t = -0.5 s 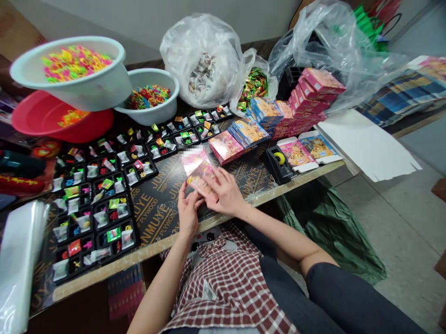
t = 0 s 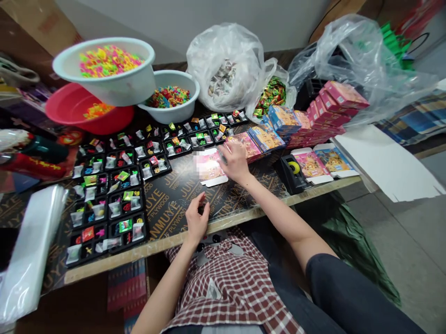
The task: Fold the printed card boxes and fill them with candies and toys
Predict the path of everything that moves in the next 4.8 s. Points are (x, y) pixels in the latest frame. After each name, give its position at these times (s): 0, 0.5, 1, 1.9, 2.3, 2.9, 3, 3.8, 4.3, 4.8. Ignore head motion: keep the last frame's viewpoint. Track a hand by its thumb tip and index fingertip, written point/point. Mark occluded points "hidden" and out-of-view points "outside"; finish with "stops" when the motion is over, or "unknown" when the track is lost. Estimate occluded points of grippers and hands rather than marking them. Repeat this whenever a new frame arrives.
pink printed card box: (233, 148) (243, 146) stops
pink printed card box: (210, 167) (210, 174) (213, 199) (226, 199) (227, 196) (230, 195) (234, 195) (238, 193) (240, 195) (236, 195)
left hand: (207, 202)/(205, 193) (199, 197)/(187, 186) (216, 215)/(222, 199) (213, 197)/(215, 190) (220, 191)/(217, 186) (228, 197)/(227, 196) (230, 195)/(229, 193) (224, 195)/(237, 186) (228, 196)/(236, 188) (225, 197)/(234, 192)
right hand: (218, 161)/(218, 147) (204, 177)/(207, 158) (221, 202)/(222, 176) (233, 191)/(230, 187) (232, 186)/(231, 184) (235, 195)/(230, 192) (242, 194)/(238, 187) (312, 186)/(311, 189) (307, 190)/(305, 191) (241, 197)/(230, 199)

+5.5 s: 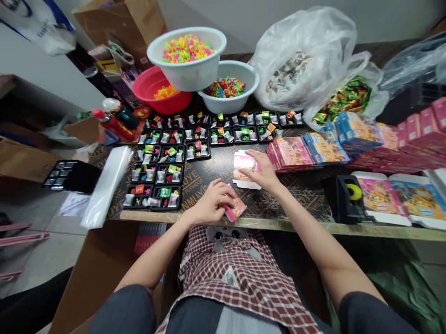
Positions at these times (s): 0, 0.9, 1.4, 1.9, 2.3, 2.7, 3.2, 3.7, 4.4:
pink printed card box: (232, 205) (217, 196) (214, 192) (243, 196) (242, 193) (246, 194) (266, 201) (264, 202) (267, 204)
black tray of candies and toys: (198, 149) (200, 159) (256, 176) (269, 199) (271, 191) (269, 190) (267, 189) hidden hidden
left hand: (225, 207)/(239, 211) (230, 204)/(233, 187) (220, 201)/(225, 176) (246, 210)/(248, 178) (251, 206)/(259, 180) (254, 205)/(261, 180) (258, 189)/(258, 192) (258, 190)/(256, 187) (261, 196)/(260, 197)
right hand: (238, 168)/(242, 153) (203, 169)/(199, 148) (257, 190)/(256, 160) (268, 213)/(265, 182) (270, 197)/(273, 174) (268, 193)/(263, 184) (274, 182)/(273, 186) (278, 191)/(274, 185) (277, 194)/(276, 195)

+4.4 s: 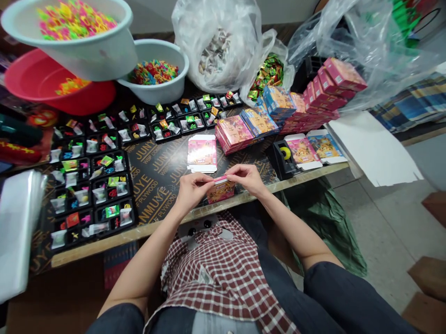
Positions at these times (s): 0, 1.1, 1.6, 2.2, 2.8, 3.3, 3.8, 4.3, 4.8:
pink printed card box: (220, 188) (235, 180) (234, 178) (236, 179) (235, 161) (234, 123) stops
pink printed card box: (202, 153) (202, 153) (202, 153) (202, 153) (202, 153) (202, 153) (202, 153) (200, 161) (201, 182)
left hand: (214, 182)/(214, 184) (228, 181)/(241, 177) (228, 177)/(239, 169) (229, 181)/(237, 176) (223, 204)/(234, 199) (196, 205)/(200, 197) (198, 204)/(200, 198) (191, 198)/(192, 192) (204, 204)/(212, 184)
right hand: (225, 176)/(227, 176) (294, 165)/(295, 167) (298, 173)/(298, 178) (245, 182)/(233, 182) (241, 172)/(240, 161) (239, 129)/(243, 118) (220, 137)/(218, 121) (191, 161)/(199, 144) (203, 190)/(211, 165)

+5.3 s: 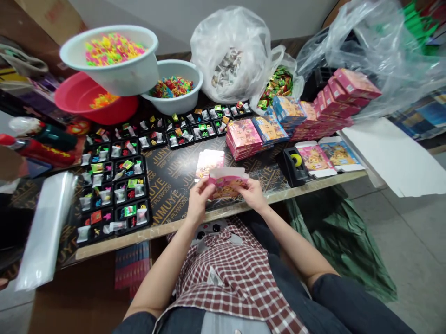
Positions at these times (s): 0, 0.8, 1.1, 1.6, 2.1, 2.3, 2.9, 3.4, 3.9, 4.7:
pink printed card box: (228, 184) (221, 190) (220, 192) (228, 191) (239, 183) (240, 183) (240, 184) (240, 183) (234, 185) (186, 194)
left hand: (217, 183)/(216, 182) (211, 180)/(212, 181) (216, 185)/(213, 183) (221, 191)/(223, 193) (230, 186)/(243, 178) (229, 186)/(243, 178) (230, 186)/(243, 178) (231, 188)/(241, 182) (230, 183)/(232, 177) (208, 197)/(199, 176)
right hand: (227, 186)/(228, 184) (233, 177)/(231, 180) (229, 183)/(228, 184) (237, 197)/(235, 187) (303, 173)/(305, 174) (306, 172)/(307, 176) (308, 180)/(306, 184) (247, 186)/(237, 189) (246, 192)/(249, 181) (184, 158)/(176, 136)

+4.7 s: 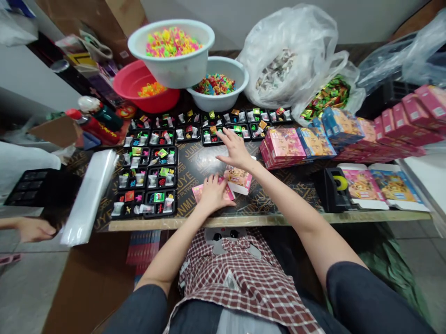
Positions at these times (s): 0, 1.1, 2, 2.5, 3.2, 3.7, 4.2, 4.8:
pink printed card box: (213, 193) (210, 194) (235, 201) (237, 195) (261, 202) (261, 203) (262, 203) (272, 204)
black tray of candies and toys: (213, 135) (211, 151) (266, 204) (264, 193) hidden hidden hidden hidden
left hand: (233, 200)/(227, 177) (225, 201)/(222, 171) (248, 217)/(250, 185) (252, 207)/(249, 178) (252, 190)/(251, 190) (253, 193)/(251, 193) (256, 195)/(254, 196) (265, 198)/(271, 198)
right hand: (217, 157)/(214, 134) (214, 160)/(208, 137) (266, 217)/(254, 186) (267, 190)/(265, 181) (264, 185)/(265, 184) (274, 189)/(272, 190) (269, 193)/(269, 193) (293, 204)/(293, 195)

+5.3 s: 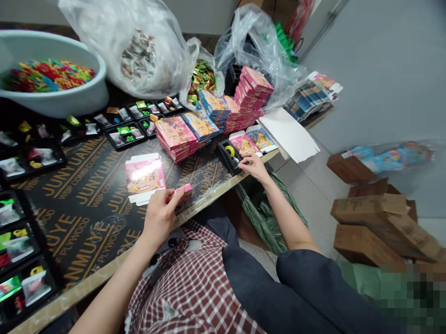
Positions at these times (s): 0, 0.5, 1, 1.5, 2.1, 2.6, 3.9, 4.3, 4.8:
pink printed card box: (182, 195) (181, 192) (179, 195) (181, 194) (121, 190) (83, 192) stops
pink printed card box: (145, 177) (145, 177) (145, 177) (145, 177) (145, 177) (149, 184) (155, 207) (153, 208) (152, 214)
left hand: (169, 200)/(185, 189) (169, 196)/(183, 185) (174, 198)/(180, 187) (182, 195)/(184, 195) (112, 203)/(96, 195) (95, 203)/(72, 192) (145, 203)/(146, 197) (143, 201)/(144, 202) (147, 217)/(149, 214)
right hand: (238, 164)/(239, 165) (242, 170)/(244, 173) (189, 201)/(179, 199) (194, 185)/(190, 206) (155, 187)/(153, 178) (139, 188)/(139, 167) (167, 186)/(166, 191) (164, 189)/(165, 191) (165, 202)/(165, 203)

